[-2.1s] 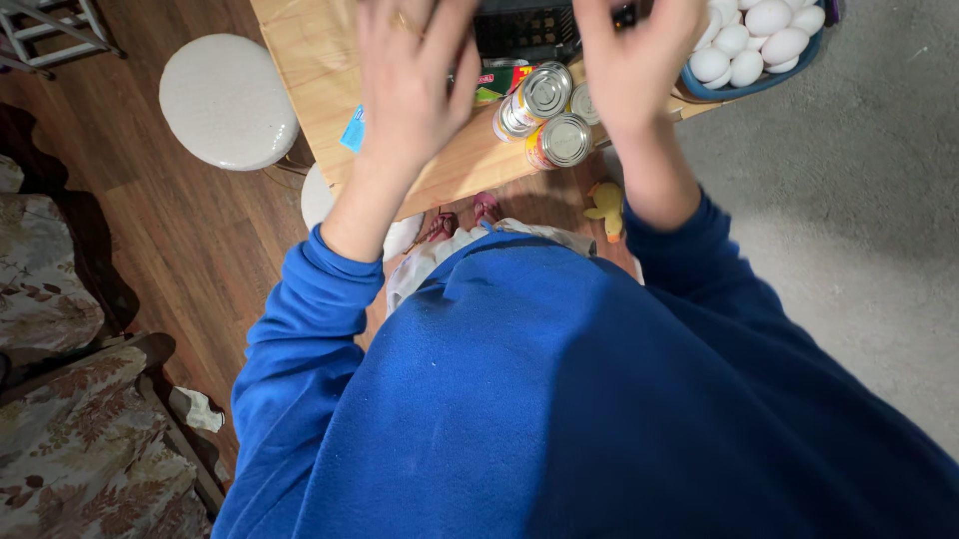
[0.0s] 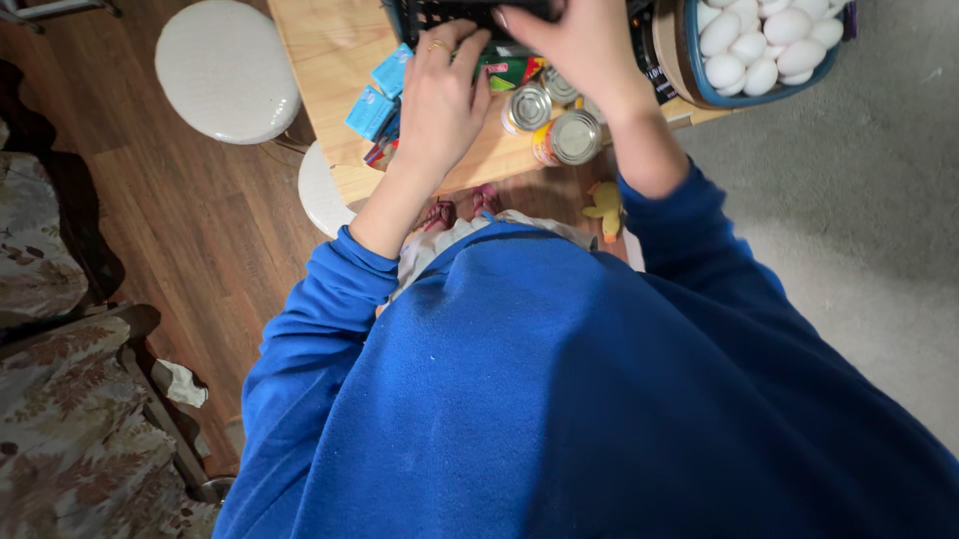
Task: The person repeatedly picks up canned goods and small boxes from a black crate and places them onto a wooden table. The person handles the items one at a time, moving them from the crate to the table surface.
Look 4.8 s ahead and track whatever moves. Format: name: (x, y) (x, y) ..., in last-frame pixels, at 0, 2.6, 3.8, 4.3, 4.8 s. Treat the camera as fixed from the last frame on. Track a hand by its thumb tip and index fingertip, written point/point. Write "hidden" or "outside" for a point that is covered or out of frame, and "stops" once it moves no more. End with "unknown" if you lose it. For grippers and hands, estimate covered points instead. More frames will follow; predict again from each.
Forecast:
yellow-and-white labeled tin can: (524, 111) (524, 111) (569, 31) hidden hidden
left hand: (479, 78)/(481, 36) (486, 29)/outside unknown

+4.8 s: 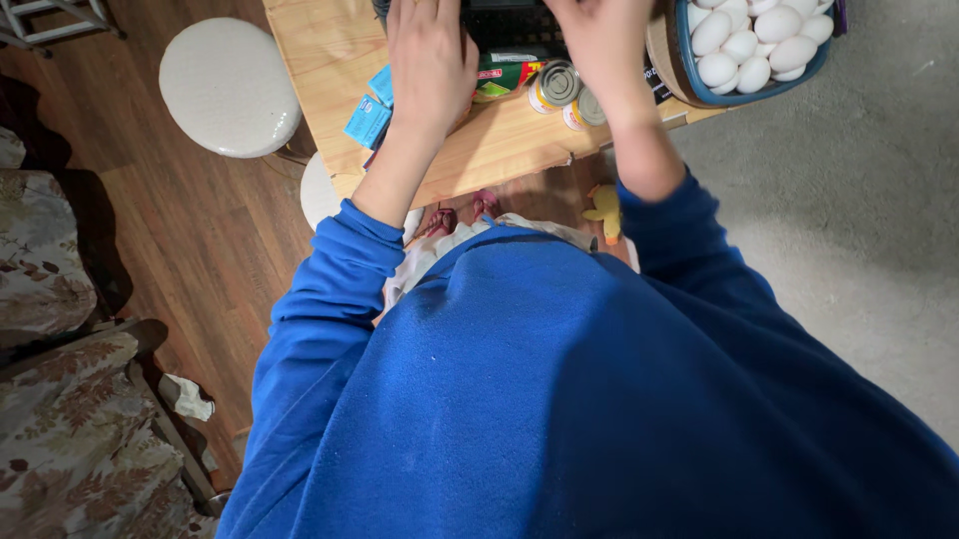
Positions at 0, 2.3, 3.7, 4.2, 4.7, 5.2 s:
green sauce pouch: (506, 76) (506, 76) (506, 76) (506, 76) (506, 76) (459, 76)

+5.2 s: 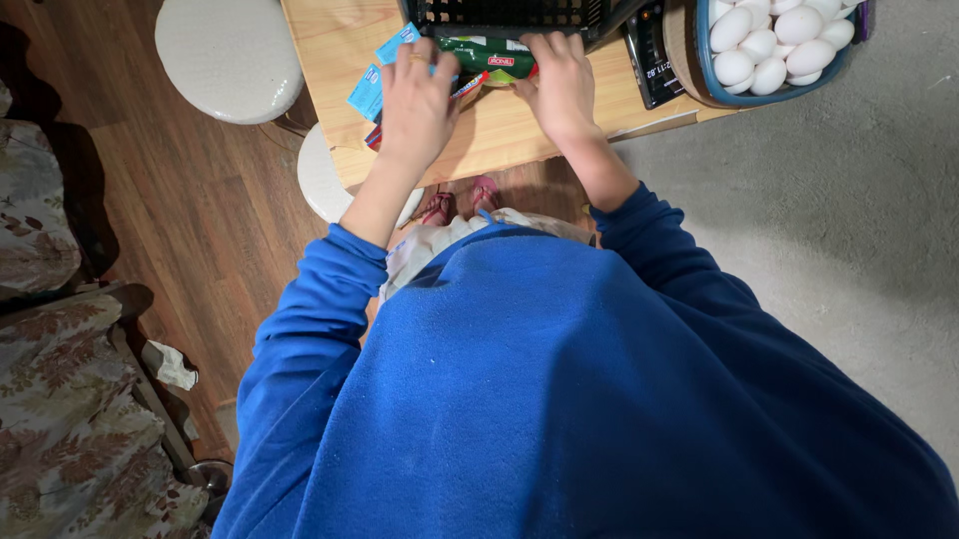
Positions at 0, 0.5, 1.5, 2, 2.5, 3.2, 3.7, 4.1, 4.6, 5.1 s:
green sauce pouch: (489, 60) (522, 79) (521, 21) outside outside stops
red-orange seasoning packet: (469, 87) (469, 87) (469, 87) (488, 101) (494, 85) (528, 38) outside outside outside outside
blue Nestea packet: (375, 138) (375, 138) (375, 138) (375, 138) (375, 138) (375, 138) (375, 138) (375, 138) (375, 138) (412, 116)
left hand: (452, 100)/(450, 67) (458, 99)/(458, 94) (461, 98)/(462, 90) (463, 100)/(469, 92) (471, 85)/(468, 77) (447, 41)/(451, 15) (412, 72)/(398, 58) (421, 99)/(387, 68) (419, 107)/(386, 74) (391, 130)/(357, 100)
right hand: (521, 87)/(524, 41) (566, 80)/(573, 69) (539, 66)/outside outside (540, 84)/(513, 68) (552, 60)/(560, 66) outside (487, 14)/outside (471, 27)/(455, 11) (464, 29)/(459, 15)

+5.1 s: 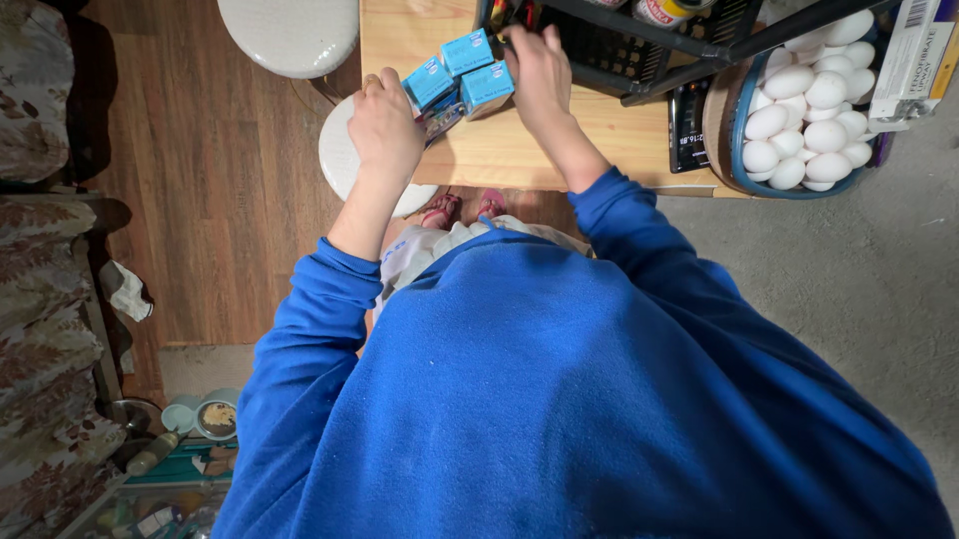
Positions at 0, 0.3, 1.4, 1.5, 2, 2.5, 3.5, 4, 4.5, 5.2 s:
red-orange seasoning packet: (527, 13) (527, 13) (571, 31) (570, 32) (569, 26) (541, 39) (541, 39) (541, 39) hidden hidden
blue Nestea packet: (441, 118) (440, 115) (489, 142) (514, 131) (534, 117) (524, 107) (613, 91) (572, 38) (550, 35) (550, 35)
small light-blue carton: (487, 88) (487, 88) (487, 88) (487, 88) (487, 88) (487, 88) (487, 88) (487, 88) (487, 88) (518, 123)
small light-blue carton: (468, 54) (468, 54) (468, 54) (468, 54) (468, 54) (468, 54) (468, 54) (468, 54) (468, 54) (488, 60)
left hand: (415, 125)/(390, 88) (410, 132)/(392, 109) (458, 123)/(458, 119) (481, 112)/(476, 111) (506, 105)/(501, 104) (498, 100)/(495, 98) (540, 80)/(543, 47) (509, 82)/(516, 54) (483, 80)/(488, 53) (473, 85)/(479, 58)
right hand: (508, 49)/(507, 35) (510, 55)/(508, 31) (593, 42)/(631, 17) (592, 45)/(628, 22) outside/(612, 1) (538, 58)/(541, 13) (604, 115)/(617, 107) (558, 40)/(581, 20) (546, 75)/(553, 39) (493, 129)/(503, 86)

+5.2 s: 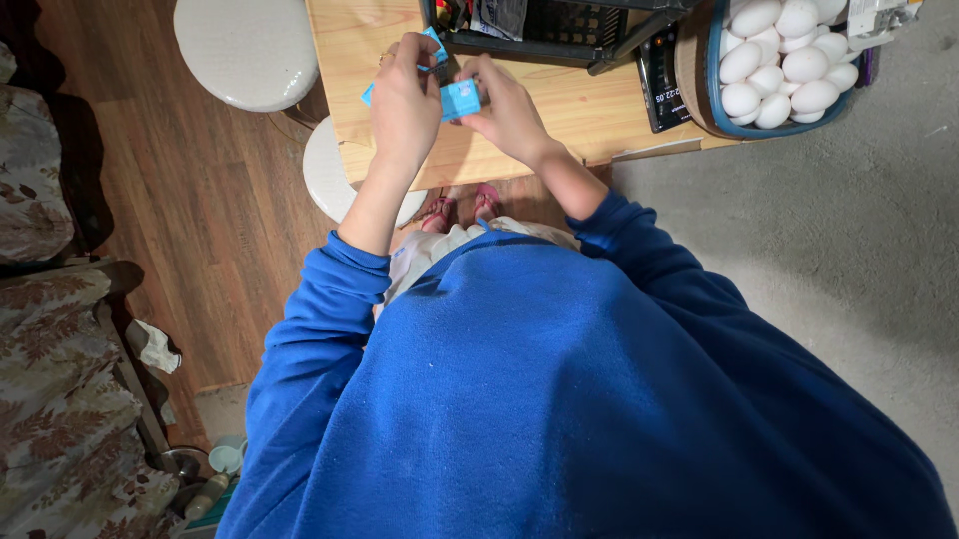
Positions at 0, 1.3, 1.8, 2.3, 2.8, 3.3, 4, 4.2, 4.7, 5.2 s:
small light-blue carton: (432, 48) (415, 53) (431, 52) (408, 50) (473, 78) (555, 42) (548, 29) stops
small light-blue carton: (370, 94) (370, 94) (370, 94) (392, 67) (403, 82) (491, 85) (512, 77) (547, 82) (618, 103) (627, 94)
left hand: (431, 77)/(431, 50) (464, 81)/(473, 53) (430, 67)/(433, 37) (390, 107)/(368, 66) (409, 109)/(384, 75) (464, 96)/(467, 60) (485, 97)/(486, 53) (511, 98)/(519, 51) (521, 77)/(526, 31) (585, 146)/(586, 55)
right hand: (460, 118)/(461, 74) (588, 20)/outside (567, 30)/outside (436, 72)/(401, 9) (496, 91)/(491, 57) (580, 72)/(584, 33) (567, 64)/(603, 11) (531, 125)/(560, 56) (594, 96)/(609, 71) (596, 91)/(618, 75)

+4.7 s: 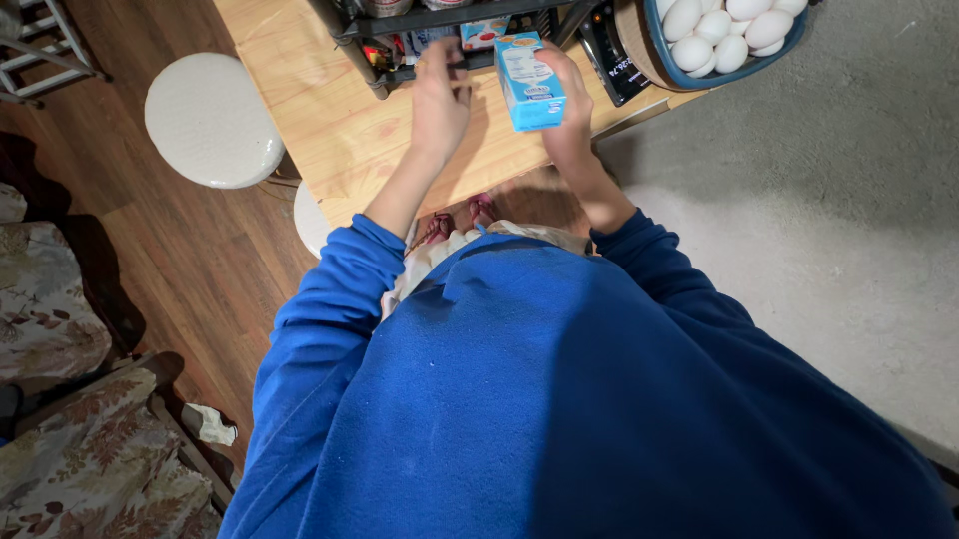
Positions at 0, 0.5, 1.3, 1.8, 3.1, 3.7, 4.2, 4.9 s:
small light-blue carton: (529, 82) (539, 73) (534, 32) (525, 23) hidden hidden hidden (508, 15)
large red Jolly can: hidden hidden hidden hidden outside outside (415, 106) (367, 114)
left hand: (465, 83)/(456, 40) (543, 130)/(519, 45) (499, 79)/(455, 23) (499, 85)/(454, 13) outside outside (450, 112)/(380, 35) (398, 127)/(343, 97)
right hand: (536, 81)/(541, 53) (537, 75)/(554, 55) (508, 48)/(555, 4) (506, 39)/outside outside outside (417, 105)/(447, 4) (461, 75)/(454, 54)

